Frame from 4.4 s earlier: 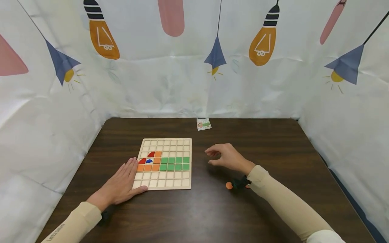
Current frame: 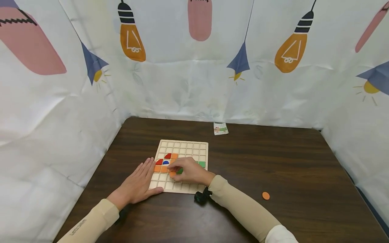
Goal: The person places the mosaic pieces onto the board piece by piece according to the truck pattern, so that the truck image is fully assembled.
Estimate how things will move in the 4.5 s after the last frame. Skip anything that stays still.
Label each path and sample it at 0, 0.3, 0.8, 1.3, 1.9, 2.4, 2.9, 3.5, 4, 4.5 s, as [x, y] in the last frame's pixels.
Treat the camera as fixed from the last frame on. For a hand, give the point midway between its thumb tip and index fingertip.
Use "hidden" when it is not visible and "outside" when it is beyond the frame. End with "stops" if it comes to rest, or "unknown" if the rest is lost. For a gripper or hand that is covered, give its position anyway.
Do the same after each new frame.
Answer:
orange round mosaic piece: [173, 174] [167, 174] [164, 176] stops
right hand: [162, 175] [156, 176] [154, 178] [152, 178] [152, 178] [164, 174] [188, 172] [218, 173] [237, 178] [252, 188]

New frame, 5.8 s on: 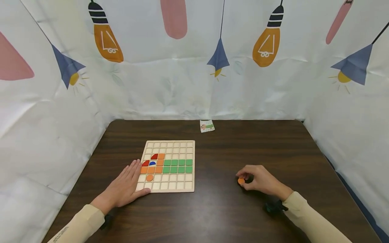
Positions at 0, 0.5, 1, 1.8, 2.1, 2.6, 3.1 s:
orange round mosaic piece: [241, 181] [225, 175] [212, 172] [191, 173] [185, 175] [180, 177] [181, 178]
right hand: [234, 183] [218, 178] [205, 174] [183, 176] [175, 178] [172, 179] [176, 179]

